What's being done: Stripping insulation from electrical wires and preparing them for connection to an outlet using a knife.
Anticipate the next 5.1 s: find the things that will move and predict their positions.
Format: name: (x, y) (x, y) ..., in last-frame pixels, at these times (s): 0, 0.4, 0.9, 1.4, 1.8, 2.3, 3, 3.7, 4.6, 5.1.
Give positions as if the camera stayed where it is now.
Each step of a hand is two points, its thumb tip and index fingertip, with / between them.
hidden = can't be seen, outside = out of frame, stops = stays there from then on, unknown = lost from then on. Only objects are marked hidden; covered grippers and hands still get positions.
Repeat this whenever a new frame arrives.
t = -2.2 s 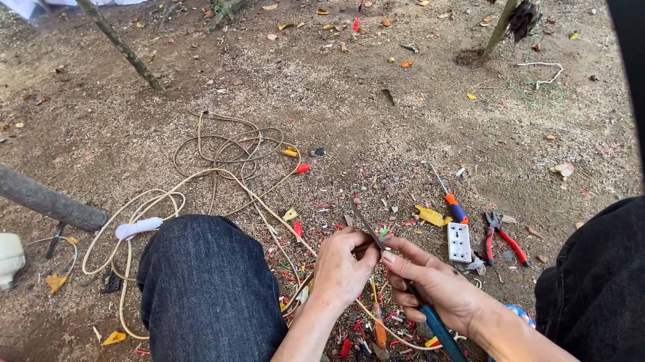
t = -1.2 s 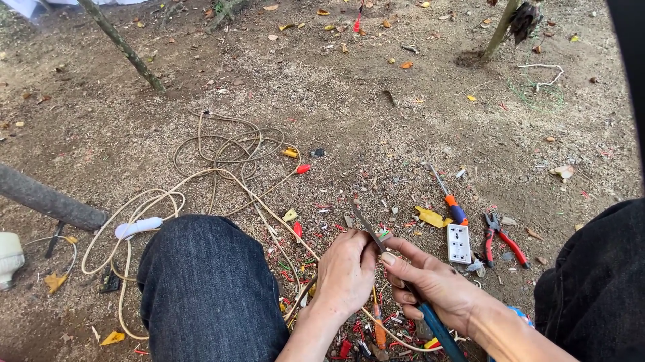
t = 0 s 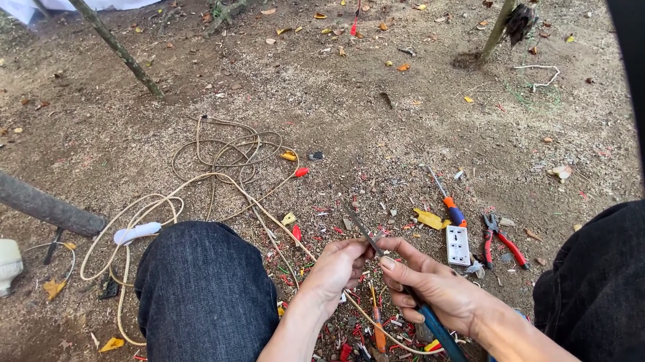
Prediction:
knife with blue handle: (413, 295) (413, 298) (413, 299) (414, 301) (425, 291) (427, 291) (421, 292) (428, 291) (415, 303) (415, 304)
left hand: (363, 242)/(371, 259) (362, 241)/(367, 256) (361, 245)/(367, 259) (365, 250)/(380, 259) (364, 248)/(381, 256) (379, 264)/(385, 262) (379, 256)/(386, 259) (376, 255)/(383, 249) (365, 248)/(376, 254) (365, 251)/(376, 252)
right hand: (390, 262)/(377, 243) (388, 266)/(375, 246) (388, 266)/(375, 250) (388, 267)/(377, 255) (391, 257)/(380, 257) (399, 249)/(397, 255) (397, 259)/(406, 270) (397, 256)/(390, 247) (384, 264)/(375, 242) (383, 265)/(374, 244)

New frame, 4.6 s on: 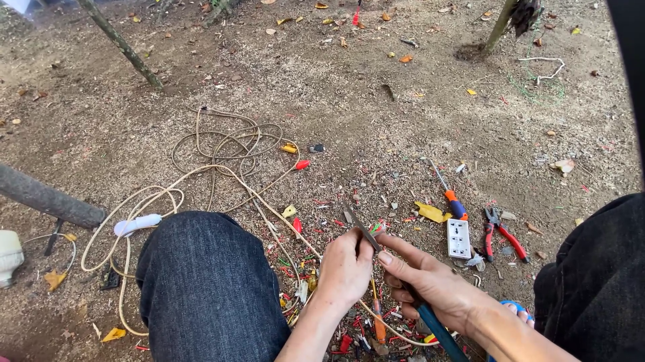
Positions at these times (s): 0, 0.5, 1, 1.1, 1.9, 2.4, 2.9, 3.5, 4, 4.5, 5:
left hand: (365, 241)/(376, 247) (365, 244)/(376, 246) (364, 245)/(376, 257) (365, 246)/(379, 254) (364, 255)/(371, 254) (363, 245)/(368, 248) (363, 241)/(369, 244) (359, 243)/(371, 245) (359, 242)/(372, 244) (362, 239)/(370, 247) (365, 243)/(374, 246)

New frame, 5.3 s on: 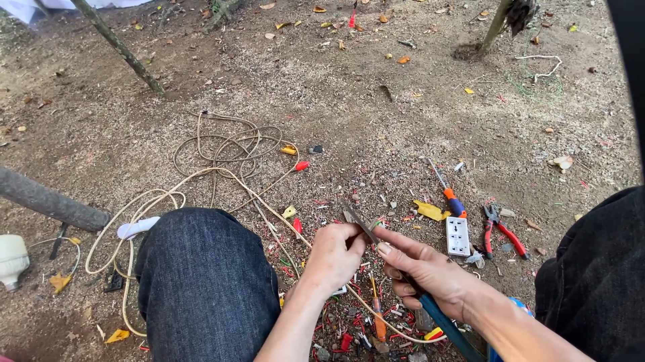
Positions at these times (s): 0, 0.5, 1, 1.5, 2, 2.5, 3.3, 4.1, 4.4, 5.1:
knife with blue handle: (418, 289) (419, 291) (419, 291) (419, 291) (420, 291) (431, 278) (426, 285) (424, 279) (438, 268) (427, 282)
brown cable with green and red wires: (363, 236) (364, 238) (360, 236) (361, 238) (364, 239) (383, 256) (384, 254) (384, 260) (368, 249) (381, 254)
left hand: (361, 243)/(372, 243) (357, 239)/(370, 253) (361, 239)/(369, 246) (362, 243)/(369, 248) (362, 243)/(368, 248) (389, 261)/(396, 267) (379, 258)/(385, 270) (385, 265)/(385, 274) (364, 261)/(370, 264) (385, 262)/(395, 270)
right hand: (385, 252)/(372, 230) (384, 255)/(371, 232) (385, 252)/(373, 229) (387, 251)/(374, 231) (385, 238)/(368, 236) (404, 241)/(406, 245) (397, 257)/(407, 274) (396, 260)/(406, 272) (414, 237)/(433, 243) (393, 250)/(397, 258)

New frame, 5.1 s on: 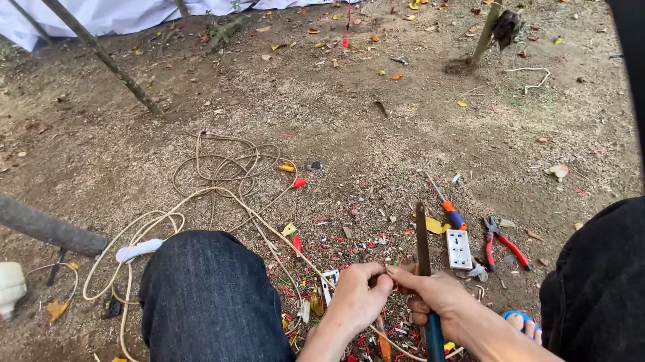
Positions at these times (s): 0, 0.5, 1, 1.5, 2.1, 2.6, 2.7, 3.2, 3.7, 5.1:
knife with blue handle: (428, 302) (429, 304) (425, 303) (427, 278) (417, 281) (416, 288) (415, 290) (420, 287) (463, 279) (435, 328)
brown cable with green and red wires: (381, 274) (387, 271) (383, 268) (387, 233) (378, 236) (384, 245) (384, 244) (386, 246) (365, 249) (381, 252)
left hand: (385, 282)/(395, 290) (392, 275)/(393, 295) (380, 267)/(386, 277) (386, 244)/(393, 244) (378, 243)/(382, 248) (382, 252)/(387, 259) (382, 253)/(388, 260) (388, 252)/(390, 268) (367, 249)/(372, 248) (385, 253)/(391, 243)
right hand: (393, 270)/(397, 277) (398, 267)/(401, 281) (397, 264)/(400, 277) (398, 223)/(412, 237) (392, 233)/(388, 229) (391, 240)/(391, 241) (390, 240)/(389, 241) (395, 236)/(394, 239) (460, 245)/(461, 251) (451, 273)/(453, 259)

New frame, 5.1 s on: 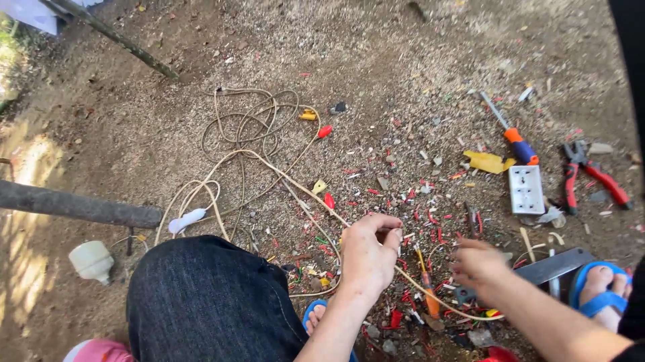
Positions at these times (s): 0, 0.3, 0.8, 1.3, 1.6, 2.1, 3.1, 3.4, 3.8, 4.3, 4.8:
brown cable with green and red wires: (388, 234) (388, 242) (394, 287) (400, 295) (407, 302) (410, 302) (413, 292) (412, 292) (390, 254) (381, 259) (380, 263)
left hand: (393, 236)/(399, 226) (385, 244)/(392, 237) (380, 238)/(374, 211) (378, 238)/(366, 203) (346, 221)/(328, 208) (389, 242)/(385, 247) (393, 242)/(388, 240) (394, 238)/(395, 239) (367, 200)/(372, 201) (390, 218)/(384, 218) (381, 218)/(383, 217)
right hand: (457, 258)/(459, 243) (396, 254)/(381, 252) (399, 245)/(389, 246) (396, 240)/(393, 248) (404, 242)/(402, 254) (398, 251)/(396, 256) (406, 239)/(401, 247) (404, 241)/(400, 250) (403, 217)/(400, 219) (396, 225)/(393, 226) (397, 222)/(395, 226)

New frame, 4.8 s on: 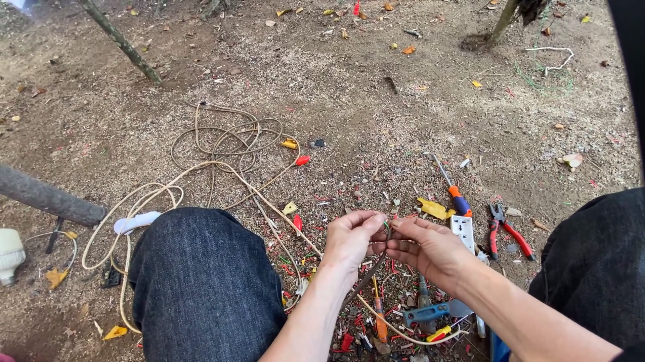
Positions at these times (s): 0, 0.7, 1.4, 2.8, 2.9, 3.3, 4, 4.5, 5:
knife with blue handle: (447, 310) (447, 310) (447, 310) (410, 238) (395, 237) (395, 255) (393, 265) stops
brown cable with green and red wires: (379, 260) (377, 260) (374, 228) (355, 229) (353, 229) (356, 220) (354, 233) stops
left hand: (380, 216)/(382, 215) (359, 205)/(369, 207) (378, 228)/(374, 223) (365, 232)/(367, 230) (362, 234)/(370, 233) (361, 227)/(372, 226) (349, 227)/(370, 239) (344, 222)/(353, 242) (343, 223)/(361, 239)
right hand: (396, 220)/(394, 223) (391, 226)/(392, 230) (418, 259)/(416, 263) (396, 209)/(397, 226) (380, 219)/(388, 247) (381, 248)/(368, 218) (382, 206)/(367, 243) (379, 221)/(365, 234) (380, 220)/(364, 238)

